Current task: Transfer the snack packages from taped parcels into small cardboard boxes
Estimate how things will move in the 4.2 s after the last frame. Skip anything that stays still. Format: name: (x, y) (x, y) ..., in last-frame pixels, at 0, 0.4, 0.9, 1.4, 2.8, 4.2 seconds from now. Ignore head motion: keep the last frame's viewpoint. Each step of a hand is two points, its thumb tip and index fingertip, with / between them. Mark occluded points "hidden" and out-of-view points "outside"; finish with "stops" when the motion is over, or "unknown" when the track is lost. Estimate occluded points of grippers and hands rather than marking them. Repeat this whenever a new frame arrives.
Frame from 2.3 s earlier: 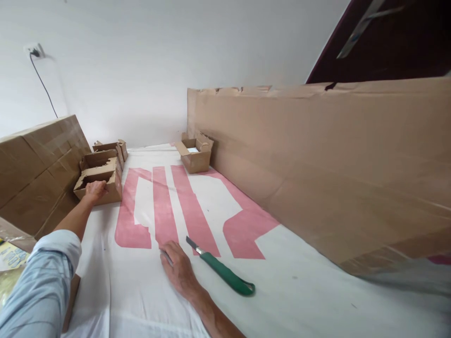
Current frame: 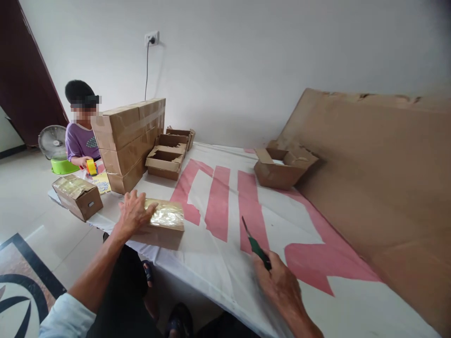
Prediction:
green utility knife: (258, 249) (240, 248) (230, 238) (234, 232) (173, 203) (232, 212)
taped cardboard parcel: (156, 223) (178, 227) (178, 227) (178, 227) (178, 228) (181, 224)
left hand: (153, 203)/(147, 200) (148, 209)/(147, 206) (149, 218)/(149, 207) (152, 215)/(146, 212) (155, 218)/(156, 210) (163, 218)/(163, 209)
right hand: (253, 254)/(253, 254) (240, 244)/(233, 251) (234, 236)/(222, 239) (238, 229)/(229, 240) (174, 201)/(179, 207) (241, 214)/(242, 221)

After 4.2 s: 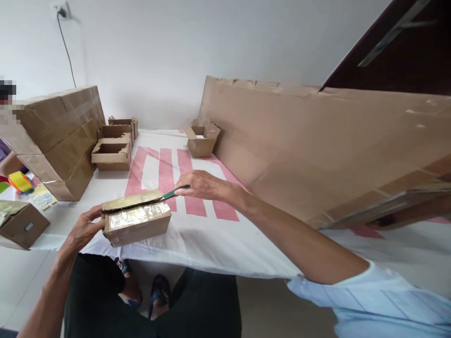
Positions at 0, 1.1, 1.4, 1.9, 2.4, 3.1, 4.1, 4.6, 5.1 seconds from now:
green utility knife: (171, 193) (203, 219) stops
taped cardboard parcel: (137, 218) (136, 215) (135, 218) (137, 217) (131, 217) (133, 216) (135, 217) (130, 223) (130, 223)
green and clear snack bag: hidden (134, 215) (134, 215) (134, 215) (134, 215) (134, 215) (133, 210) (127, 186) (123, 180)
left hand: (114, 220)/(115, 210) (115, 234)/(111, 196) (122, 218)/(113, 196) (112, 210)/(112, 200) (102, 211)/(105, 205) (113, 218)/(109, 202) (122, 214)/(124, 188) (121, 191)/(118, 188) (115, 179)/(113, 180)
right hand: (177, 193)/(180, 198) (155, 233)/(156, 208) (155, 219)/(153, 206) (149, 217)/(151, 210) (154, 214)/(147, 197) (150, 213)/(152, 209) (145, 200)/(139, 205) (129, 169)/(131, 145) (134, 169)/(132, 168)

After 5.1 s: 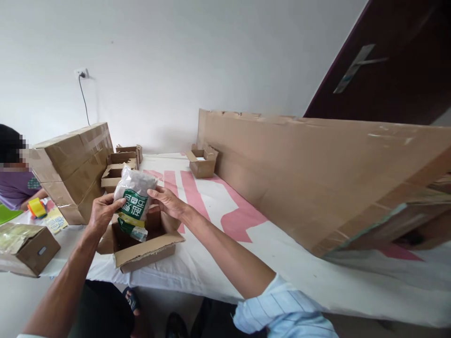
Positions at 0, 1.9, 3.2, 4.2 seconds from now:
green and clear snack bag: (134, 202) (137, 194) (130, 160) (124, 195)
left hand: (128, 200)/(126, 202) (139, 209)/(134, 203) (128, 182)/(123, 167) (116, 193)/(114, 196)

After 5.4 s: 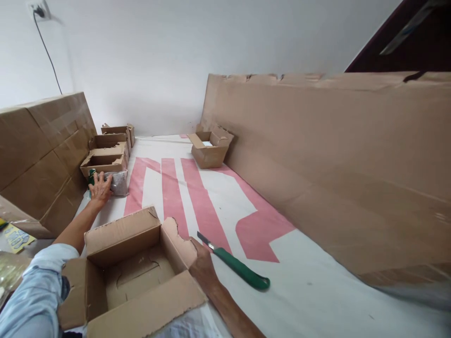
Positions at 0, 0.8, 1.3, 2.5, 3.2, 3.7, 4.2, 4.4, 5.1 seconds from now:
green utility knife: (235, 264) (235, 264) (235, 264) (235, 264) (235, 264) (235, 264) (235, 264) (235, 264) (225, 263)
taped cardboard parcel: (133, 274) (128, 274) (119, 221) (99, 199) stops
taped cardboard parcel: (13, 272) (13, 272) (13, 272) (13, 272) (15, 276) (109, 275) (126, 272) (127, 274) (143, 273)
left hand: (111, 191)/(113, 177) (134, 215)/(125, 220) (110, 238)/(114, 237) (23, 309)/(52, 247) outside/(40, 257) (154, 295)/(146, 251) (71, 292)/(77, 281) (74, 295)/(78, 282) (92, 302)/(94, 285)
right hand: (181, 249)/(176, 246) (182, 245)/(174, 241) (180, 244)/(173, 239) (181, 253)/(175, 246) (179, 247)/(172, 242) (180, 250)/(174, 245) (178, 275)/(170, 265) (172, 282)/(164, 270) (227, 269)/(224, 261)

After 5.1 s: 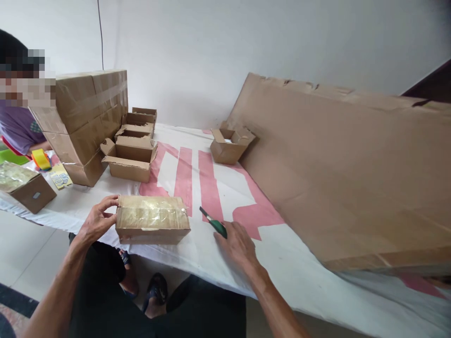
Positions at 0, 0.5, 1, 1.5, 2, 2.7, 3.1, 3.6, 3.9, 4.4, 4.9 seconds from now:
green utility knife: (218, 226) (199, 201) (155, 206) (148, 203) (177, 201) (213, 219) (233, 239) stops
taped cardboard parcel: (152, 220) (152, 220) (150, 221) (150, 221) (152, 220) (155, 214) (156, 216) (159, 219) (161, 218) stops
left hand: (125, 213)/(123, 209) (126, 219)/(126, 209) (126, 221)/(126, 211) (125, 218)/(126, 209) (123, 216)/(124, 210) (129, 217)/(129, 196) (131, 231)/(128, 189) (141, 219)/(136, 195) (128, 210)/(126, 187) (144, 226)/(138, 208) (144, 226)/(136, 206)
right hand: (218, 232)/(217, 227) (203, 206)/(195, 203) (160, 208)/(156, 212) (153, 202)/(158, 210) (179, 200)/(186, 207) (215, 223)/(212, 218) (200, 215)/(196, 208) (184, 213)/(176, 195) (178, 218)/(175, 201) (185, 220)/(179, 208) (211, 213)/(196, 205)

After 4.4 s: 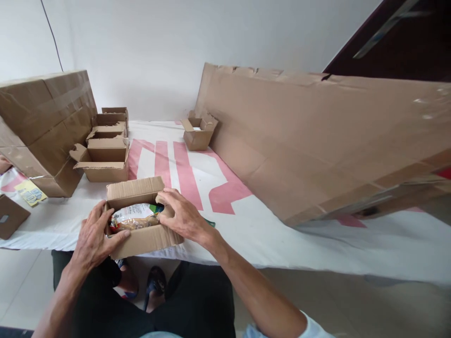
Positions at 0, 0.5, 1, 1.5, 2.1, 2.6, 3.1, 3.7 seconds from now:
taped cardboard parcel: (141, 217) (143, 218) (142, 218) (147, 217) (163, 223) stops
red rice cracker packet: (135, 217) (135, 217) (137, 218) (136, 207) (136, 176) (134, 172) (148, 173) (124, 148)
left hand: (125, 230)/(117, 213) (125, 229)/(115, 211) (125, 231)/(114, 207) (127, 228)/(108, 198) (121, 209)/(113, 188) (104, 185)/(109, 186) (93, 194)/(109, 170) (104, 169)/(102, 168)
right hand: (163, 214)/(156, 205) (185, 203)/(172, 198) (164, 214)/(166, 220) (156, 185)/(154, 189) (169, 146)/(171, 151) (163, 141)/(166, 148) (150, 125)/(155, 130) (142, 150)/(134, 151)

